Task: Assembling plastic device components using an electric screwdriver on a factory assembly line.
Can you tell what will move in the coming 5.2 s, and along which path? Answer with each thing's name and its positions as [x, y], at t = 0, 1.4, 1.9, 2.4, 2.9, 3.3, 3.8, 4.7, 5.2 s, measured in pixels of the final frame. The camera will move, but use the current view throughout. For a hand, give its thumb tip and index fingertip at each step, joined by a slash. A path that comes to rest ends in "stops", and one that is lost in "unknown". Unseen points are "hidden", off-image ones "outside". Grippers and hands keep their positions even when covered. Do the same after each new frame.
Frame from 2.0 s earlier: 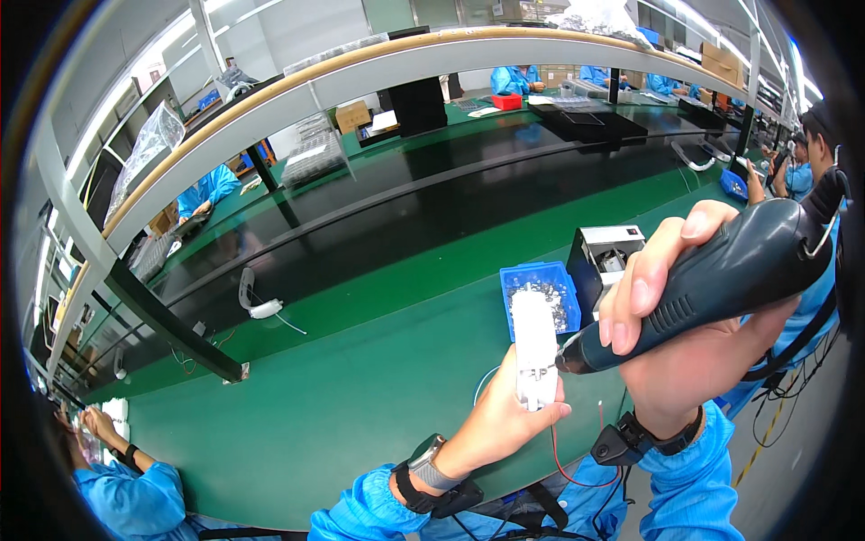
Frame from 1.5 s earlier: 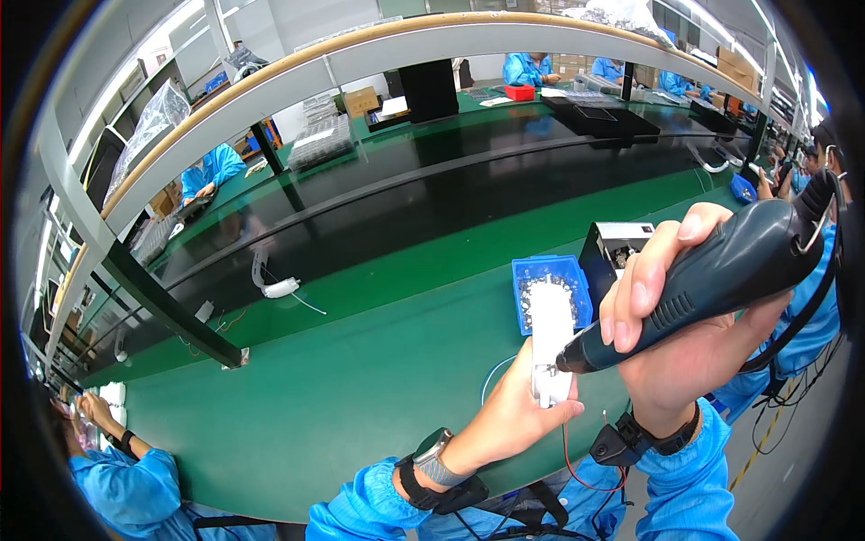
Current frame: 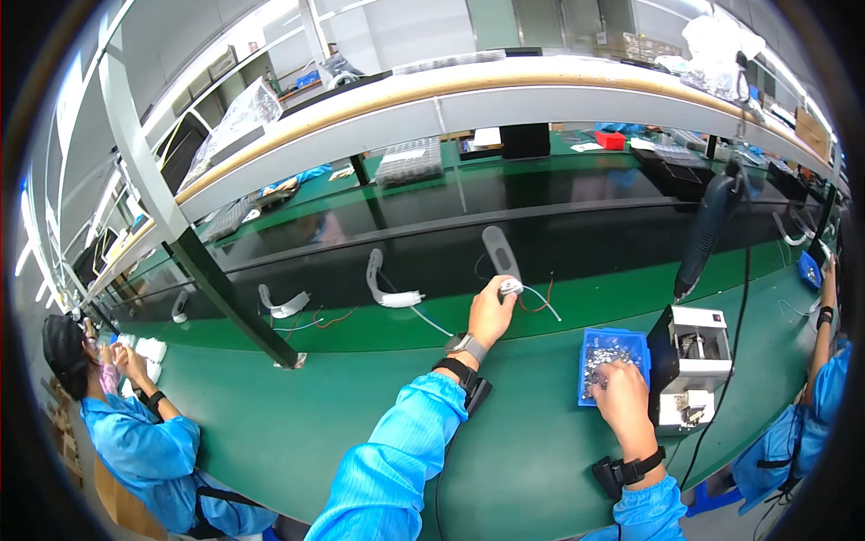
dark electric screwdriver: [708, 230] [708, 230] [708, 230] [708, 230] [708, 230] [708, 230] [760, 340] [756, 345] [741, 339]
white plastic housing with wires: [503, 266] [580, 252] stops
white plastic housing with wires: [283, 304] [321, 290] [535, 409] [580, 411] [602, 407] [605, 418] [637, 428] [637, 429] [622, 442]
black strap-on camera with cable: [472, 390] [312, 406] [441, 518] [466, 527] [477, 530] [473, 535] outside [500, 539] [488, 540]
black strap-on camera with cable: [616, 475] [615, 463] [634, 477] [634, 499] [619, 524] [664, 491] [721, 483] [712, 489] [677, 538]
left hand: [514, 294]/[511, 281] [350, 297]/[346, 296] [532, 377]/[557, 377] [570, 406]/[587, 380] [571, 418]/[585, 387] [580, 426]/[597, 416] [592, 437]/[605, 432] [608, 430]/[624, 432] [601, 428]/[615, 433]
right hand: [598, 389]/[601, 374] [606, 362]/[607, 361] [627, 360]/[630, 358] [633, 387]/[635, 381] [590, 433]/[596, 425] [727, 347]/[735, 306] [754, 337]/[765, 314] [804, 342]/[766, 297] unknown

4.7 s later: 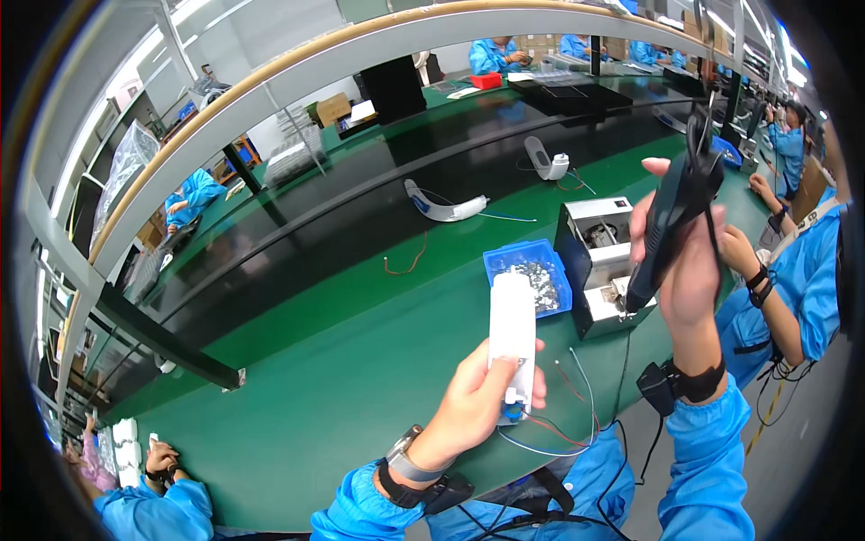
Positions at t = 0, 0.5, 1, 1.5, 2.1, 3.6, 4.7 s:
dark electric screwdriver: [672, 223] [647, 235] [597, 242] [648, 252] [673, 252] [691, 266] [639, 257]
white plastic housing with wires: [512, 341] [502, 343] [501, 343] [513, 340] [495, 341] [516, 334] [519, 324]
black strap-on camera with cable: [662, 387] [585, 474] [559, 468] [616, 453] [652, 376] [609, 463] [545, 483]
left hand: [511, 351]/[537, 348] [503, 350]/[525, 351] [500, 350]/[520, 348] [510, 357]/[532, 350] [507, 360]/[523, 338] [541, 377]/[540, 338] [540, 378]/[538, 334]
right hand: [719, 194]/[650, 162] [779, 210]/[558, 182] [716, 219]/[493, 220] [757, 219]/[580, 207] [715, 265]/[659, 218] [813, 276]/[676, 191] [762, 273]/[572, 212]

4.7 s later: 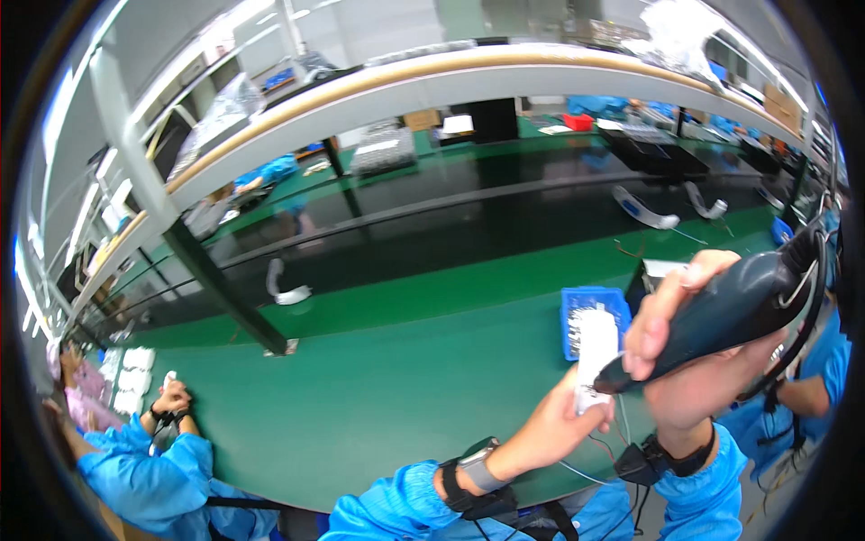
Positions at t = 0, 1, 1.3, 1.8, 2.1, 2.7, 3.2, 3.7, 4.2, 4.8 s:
dark electric screwdriver: [716, 314] [674, 237] stops
white plastic housing with wires: [596, 357] [587, 261] stops
black strap-on camera with cable: [484, 500] [380, 441] outside outside outside outside outside [494, 535] [477, 540] [505, 536]
black strap-on camera with cable: [643, 461] [659, 515] [661, 527] [642, 509] [645, 497] [650, 517] outside outside outside outside
left hand: [608, 405]/[614, 367] [454, 328]/[452, 291] [471, 522]/[489, 503] outside outside outside [563, 396]/[570, 387] [536, 388]/[546, 383] [537, 403]/[547, 400] [549, 451]/[545, 446]
right hand: [794, 325]/[698, 269] [649, 438]/[644, 434] [640, 457]/[634, 453] [607, 436]/[602, 430] [606, 441]/[602, 433] [603, 452]/[597, 453] [530, 539]/[527, 519] outside/[492, 525] outside/[476, 534] outside

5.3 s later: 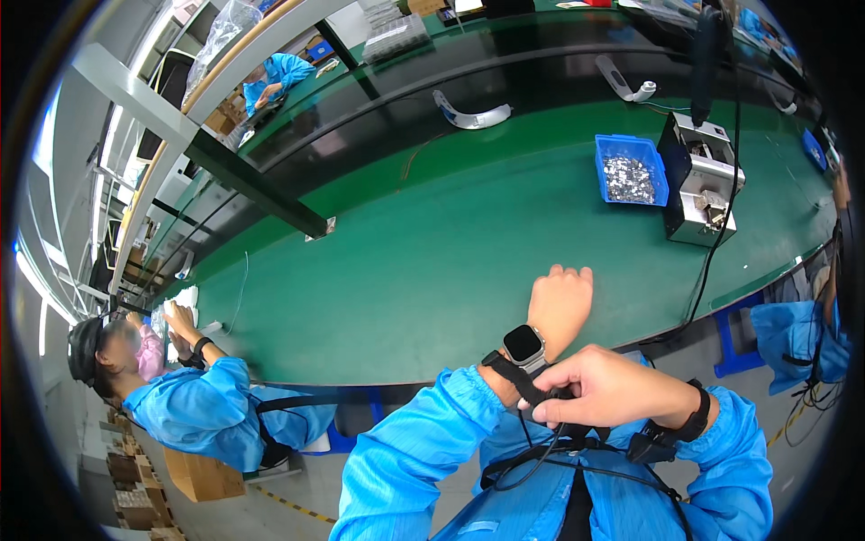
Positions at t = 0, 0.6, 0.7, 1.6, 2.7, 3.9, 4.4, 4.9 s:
black strap-on camera with cable: [543, 392] [518, 403] [513, 392] [590, 293] hidden [597, 245] stops
black strap-on camera with cable: [654, 442] [636, 452] [631, 455] [641, 365] [595, 292] [654, 256] stops
left hand: [581, 291]/[578, 286] [580, 288]/[579, 280] [582, 288]/[579, 279] [579, 300]/[589, 255] [597, 293]/[591, 282] [643, 240]/[641, 229] [536, 181]/[541, 173] [561, 160]/[568, 151]
right hand: [541, 414]/[546, 410] [522, 425]/[521, 420] [519, 410]/[519, 408] [572, 236]/[582, 255] [567, 212]/[552, 184] [632, 335]/[620, 319] [518, 381]/[531, 367] [522, 406]/[530, 397]

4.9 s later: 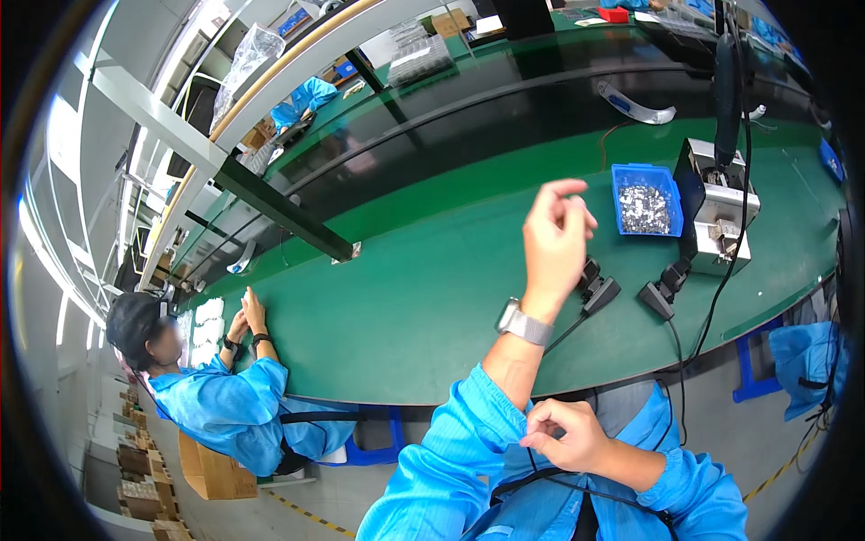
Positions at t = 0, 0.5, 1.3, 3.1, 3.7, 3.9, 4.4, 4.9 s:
left hand: [571, 198]/[578, 188] [625, 251]/[632, 235] [595, 251]/[602, 243] [603, 479]/[624, 432] [592, 478]/[604, 431] [598, 466]/[617, 422] [604, 433]/[610, 410] [588, 254]/[599, 254]
right hand: [527, 431]/[535, 423] [492, 448]/[496, 424] [523, 416]/[526, 415] [555, 444]/[556, 423] [498, 467]/[507, 450] [492, 457]/[502, 441] [494, 422]/[495, 408] [566, 376]/[562, 367]

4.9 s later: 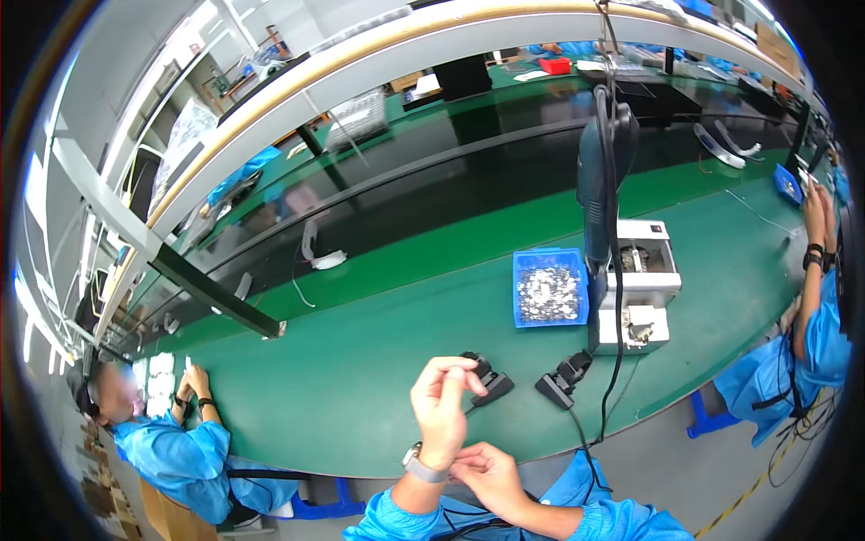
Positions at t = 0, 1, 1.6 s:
left hand: [457, 366]/[470, 365] [359, 388]/[370, 386] [383, 394]/[384, 393]
right hand: [454, 466]/[452, 456] [397, 498]/[406, 496] [408, 506]/[419, 504]

